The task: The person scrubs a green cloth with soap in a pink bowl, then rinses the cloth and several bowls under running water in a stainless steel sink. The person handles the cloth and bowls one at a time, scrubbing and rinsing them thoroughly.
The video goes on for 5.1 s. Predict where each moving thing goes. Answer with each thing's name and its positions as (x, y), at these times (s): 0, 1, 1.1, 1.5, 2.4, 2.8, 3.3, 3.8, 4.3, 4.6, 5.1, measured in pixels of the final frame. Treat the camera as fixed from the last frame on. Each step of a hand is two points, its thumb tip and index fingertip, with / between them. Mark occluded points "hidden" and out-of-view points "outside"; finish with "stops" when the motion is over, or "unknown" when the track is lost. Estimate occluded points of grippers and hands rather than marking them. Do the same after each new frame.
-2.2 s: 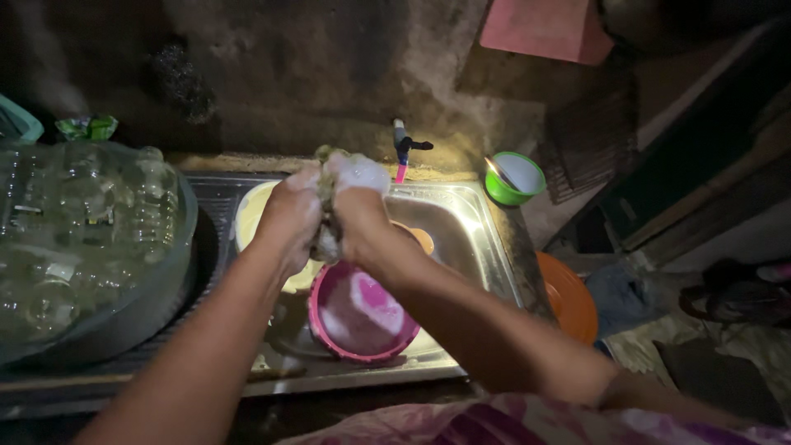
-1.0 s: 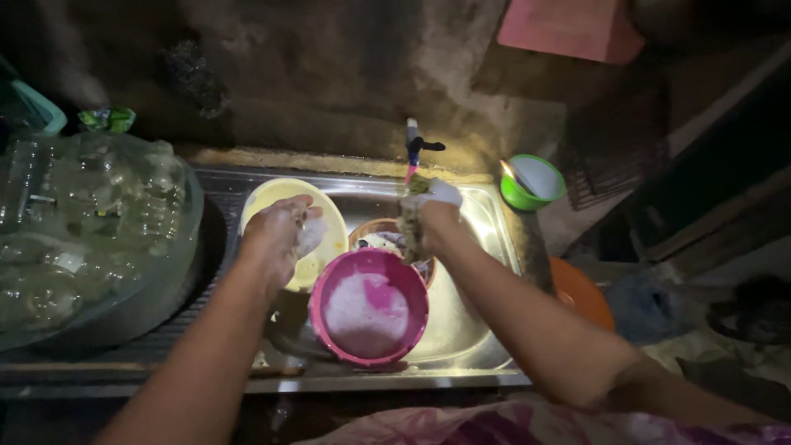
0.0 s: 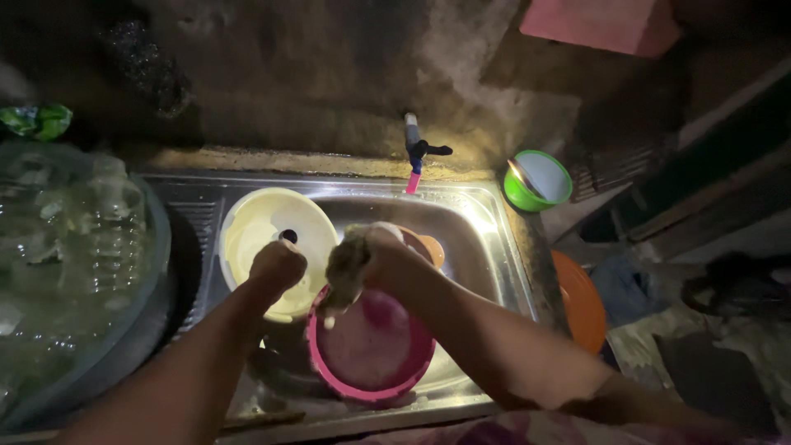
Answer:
green scrubbing cloth: (345, 268) (333, 256) (333, 253) (333, 190) (317, 175) (323, 219) (326, 232) (346, 253) (349, 253) (351, 242) (351, 187)
small black cap: (288, 236) hidden hidden hidden hidden (282, 167) hidden hidden hidden hidden hidden
left hand: (292, 260)/(292, 263) (302, 256)/(302, 247) (306, 248)/(305, 239) (327, 238)/(320, 222) (300, 165)/(314, 157) (266, 134)/(274, 137) (276, 145)/(301, 173) (295, 143)/(320, 151) (298, 143)/(305, 138) (294, 167)/(297, 152) (302, 143)/(302, 141)
right hand: (345, 240)/(354, 248) (331, 240)/(336, 244) (331, 234)/(336, 239) (328, 189)/(323, 194) (327, 128)/(301, 147) (313, 136)/(297, 155) (301, 174)/(296, 191) (308, 184)/(300, 191) (315, 178)/(309, 183) (318, 185)/(307, 183) (326, 173)/(321, 170)

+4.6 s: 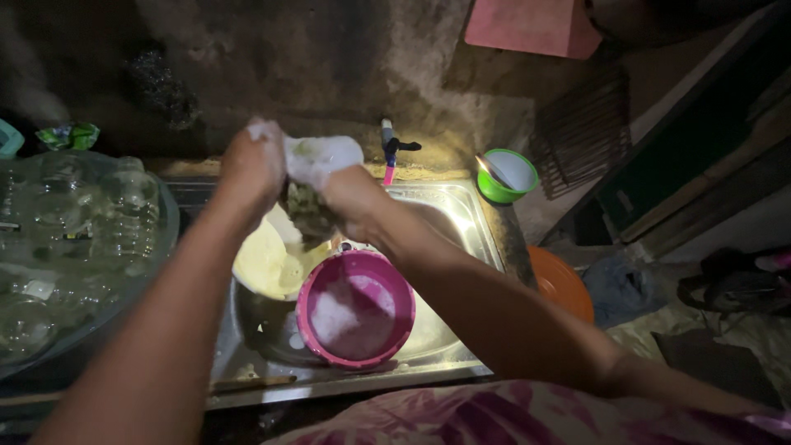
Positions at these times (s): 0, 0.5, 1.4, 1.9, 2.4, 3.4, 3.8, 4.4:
green scrubbing cloth: (309, 198) (308, 156) (302, 191) (330, 200) (353, 310) (518, 276) stops
pink plastic bowl: (355, 309) (355, 309) (355, 309) (355, 309) (355, 309) (448, 261) (528, 271) (526, 273)
brown bowl with handles: (356, 245) (356, 245) (356, 245) (356, 245) (356, 245) (356, 245) (356, 245) (383, 259)
small black cap: hidden hidden hidden (260, 208) (283, 248) (355, 246) (378, 243) (337, 271)
left hand: (272, 158)/(275, 147) (277, 137)/(278, 137) (272, 151)/(290, 168) (262, 191)/(282, 205) (280, 226)/(297, 242) (354, 231)/(364, 245) (378, 226)/(388, 243) (341, 256)/(344, 259)
right hand: (286, 160)/(278, 160) (292, 152)/(289, 151) (288, 187)/(283, 180) (327, 222)/(318, 198) (365, 270)/(365, 282) (460, 291)/(459, 299) (495, 296)/(494, 303) (397, 275)/(396, 278)

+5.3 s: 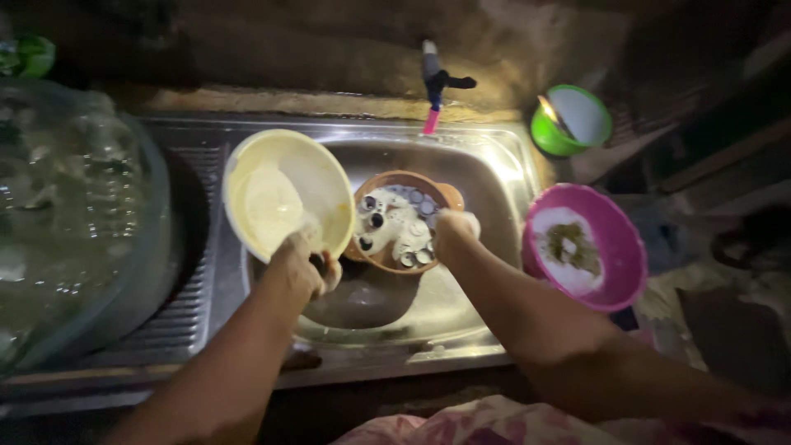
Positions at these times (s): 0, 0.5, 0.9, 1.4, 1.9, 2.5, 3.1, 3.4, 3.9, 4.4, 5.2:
pale yellow bowl: (289, 198) (287, 195) (294, 187) (360, 239) (394, 218) (394, 218) (394, 218) (394, 218) (394, 218) (394, 218) (391, 225)
brown bowl with handles: (402, 222) (398, 222) (419, 229) (402, 209) (369, 220) (359, 231) (355, 224) (305, 181) (280, 190) (298, 205) (298, 205)
left hand: (310, 224)/(315, 234) (253, 240)/(258, 240) (260, 221)/(256, 216) (348, 263)/(347, 273) (317, 209)/(300, 210) (348, 179)/(336, 186) (377, 176)/(363, 165) (294, 152)/(275, 159) (274, 187)/(263, 186) (295, 204)/(278, 186) (368, 268)/(362, 272)
right hand: (428, 211)/(419, 209) (431, 255)/(427, 254) (453, 263)/(455, 263) (449, 243)/(451, 239) (417, 246)/(418, 243) (390, 264)/(386, 265) (351, 268)/(343, 272) (344, 234)/(336, 242) (340, 231)/(334, 235) (448, 130)/(449, 130) (458, 80)/(455, 85)

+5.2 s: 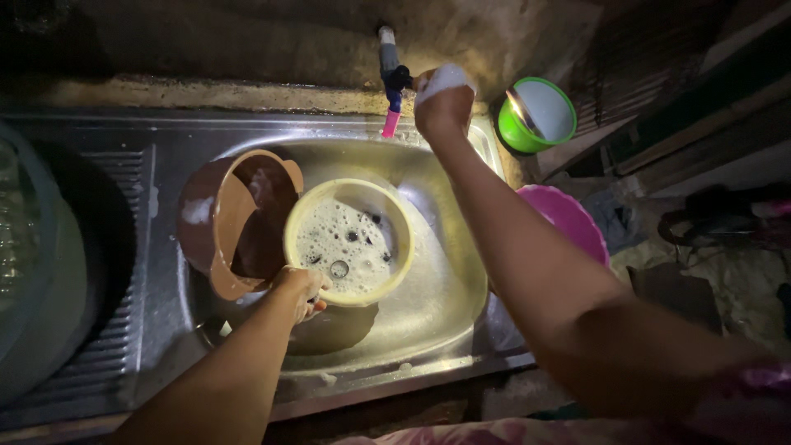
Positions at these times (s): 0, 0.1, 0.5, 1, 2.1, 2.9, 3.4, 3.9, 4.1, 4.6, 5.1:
left hand: (329, 282)/(323, 287) (331, 281)/(325, 288) (326, 265)/(324, 268) (334, 240)/(334, 236) (359, 192)/(360, 190) (375, 191)/(377, 190) (375, 173)/(376, 172) (361, 188)/(363, 188) (369, 185)/(371, 186) (370, 196)/(372, 197) (369, 192)/(372, 195)
right hand: (421, 77)/(418, 82) (421, 78)/(420, 85) (431, 112)/(441, 107) (376, 246)/(374, 242) (363, 193)/(360, 195) (378, 192)/(378, 184) (380, 178)/(368, 174) (360, 190)/(351, 190) (366, 185)/(358, 186) (371, 203)/(365, 203) (368, 191)/(361, 194)

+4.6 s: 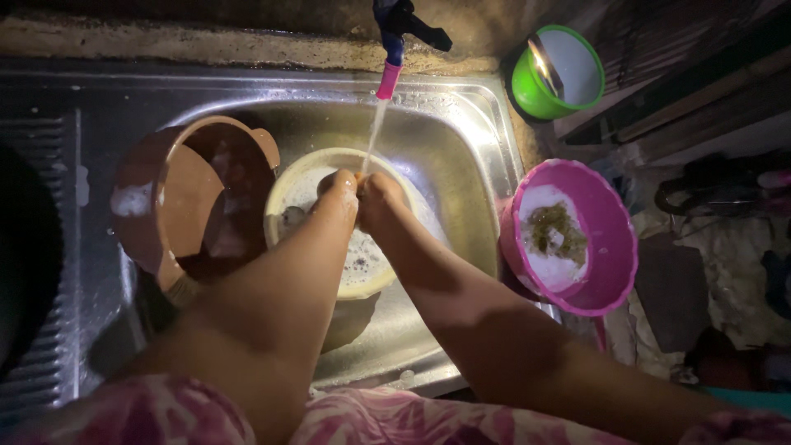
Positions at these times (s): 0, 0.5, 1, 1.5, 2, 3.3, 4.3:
left hand: (355, 169)/(357, 171) (354, 165)/(357, 168) (354, 156)/(358, 159) (349, 146)/(361, 149) (358, 113)/(367, 125) (361, 118)/(369, 107) (370, 118)/(379, 117)
right hand: (356, 179)/(349, 178) (353, 166)/(344, 169) (353, 172)/(364, 156) (362, 164)/(366, 153) (377, 131)/(372, 118) (377, 118)/(366, 106) (378, 132)/(370, 114)

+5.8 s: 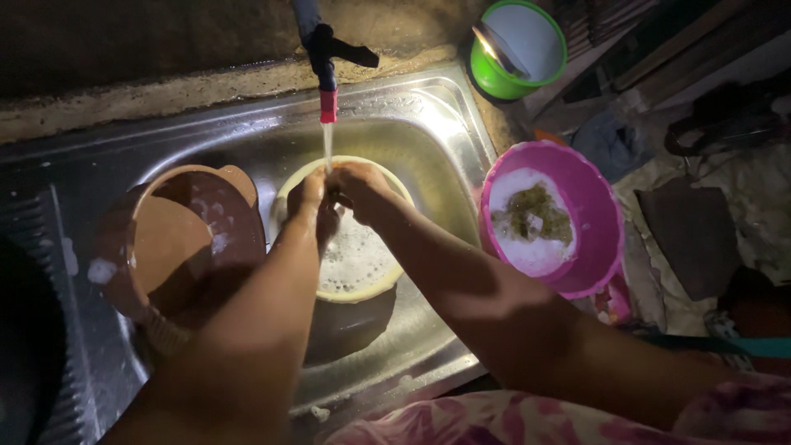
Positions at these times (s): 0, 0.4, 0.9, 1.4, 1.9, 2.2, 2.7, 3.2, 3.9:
brown bowl with handles: (183, 256) (183, 256) (188, 213) (329, 212) (295, 227) (324, 191) (332, 228) (293, 183) (334, 190)
left hand: (328, 177)/(326, 172) (266, 173)/(243, 139) (116, 183)/(91, 180) (257, 198)/(268, 196) (221, 141)/(215, 156) (366, 154)/(338, 116) (268, 166)/(274, 197) (212, 176)/(218, 182) (221, 152)/(241, 185)
right hand: (331, 185)/(329, 186) (330, 174)/(327, 166) (351, 185)/(343, 182) (373, 224)/(352, 208) (347, 164)/(330, 168) (403, 170)/(381, 166) (404, 188)/(382, 186) (352, 142)/(346, 135) (266, 212)/(264, 202)

